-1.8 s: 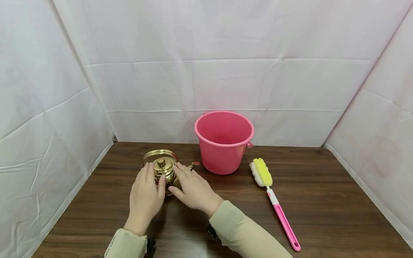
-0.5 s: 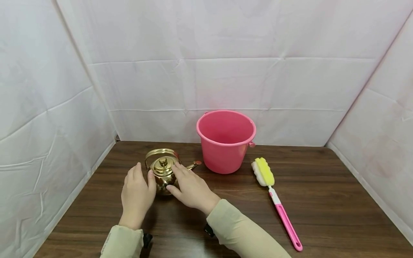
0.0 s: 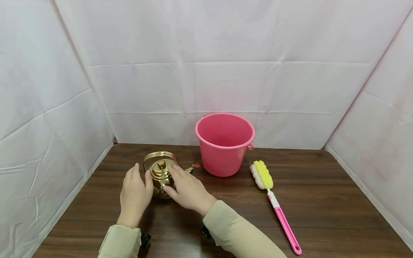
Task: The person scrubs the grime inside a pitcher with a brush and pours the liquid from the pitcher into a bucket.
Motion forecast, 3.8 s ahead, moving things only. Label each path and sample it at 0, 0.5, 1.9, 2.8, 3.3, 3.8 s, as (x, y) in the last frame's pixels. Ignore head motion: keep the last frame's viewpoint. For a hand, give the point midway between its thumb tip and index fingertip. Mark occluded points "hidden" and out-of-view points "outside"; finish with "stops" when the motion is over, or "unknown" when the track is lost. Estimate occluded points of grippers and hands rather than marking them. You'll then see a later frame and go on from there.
right hand: (170, 175) (167, 171) (163, 166) stops

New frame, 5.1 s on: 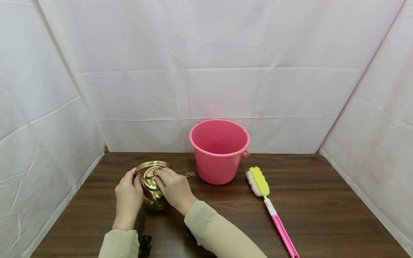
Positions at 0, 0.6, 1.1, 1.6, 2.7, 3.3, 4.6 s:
gold kettle lid with knob: (154, 177) (153, 178) (155, 178) (156, 181) (158, 183) (161, 185) (173, 189)
right hand: (158, 172) (158, 174) (160, 174) (162, 176) (163, 177) (167, 180) (178, 184)

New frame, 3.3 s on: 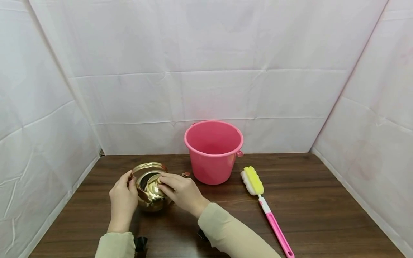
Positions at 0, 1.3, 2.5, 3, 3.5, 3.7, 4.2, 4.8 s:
gold kettle lid with knob: (157, 186) (169, 190) (177, 189) (180, 188) (185, 187) (186, 186) (191, 184) (197, 184)
right hand: (162, 181) (174, 185) (182, 184) (185, 183) (189, 180) (191, 180) (195, 178) (200, 178)

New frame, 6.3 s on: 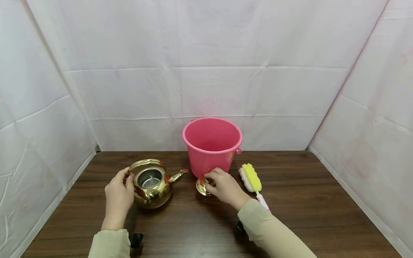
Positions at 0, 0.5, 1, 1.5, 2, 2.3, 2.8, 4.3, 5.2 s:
gold kettle lid with knob: (206, 186) (209, 189) (213, 191) (218, 193) (220, 193) (221, 193) (220, 194) hidden hidden
right hand: (207, 179) (210, 182) (212, 185) (216, 186) (220, 186) (220, 186) (220, 187) (209, 183) (203, 184)

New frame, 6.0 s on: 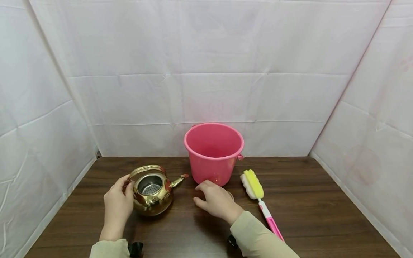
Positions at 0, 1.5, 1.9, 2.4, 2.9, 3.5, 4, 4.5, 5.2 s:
right hand: (197, 192) (191, 193) (190, 194) (189, 194) (184, 194) (181, 195) (180, 195) (178, 195) (175, 195)

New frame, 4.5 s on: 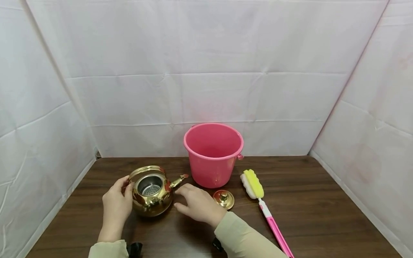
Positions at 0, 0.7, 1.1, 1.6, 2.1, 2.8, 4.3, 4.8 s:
right hand: (178, 196) (175, 196) (172, 196) (167, 196) (165, 196) (158, 195) (151, 198) (153, 196)

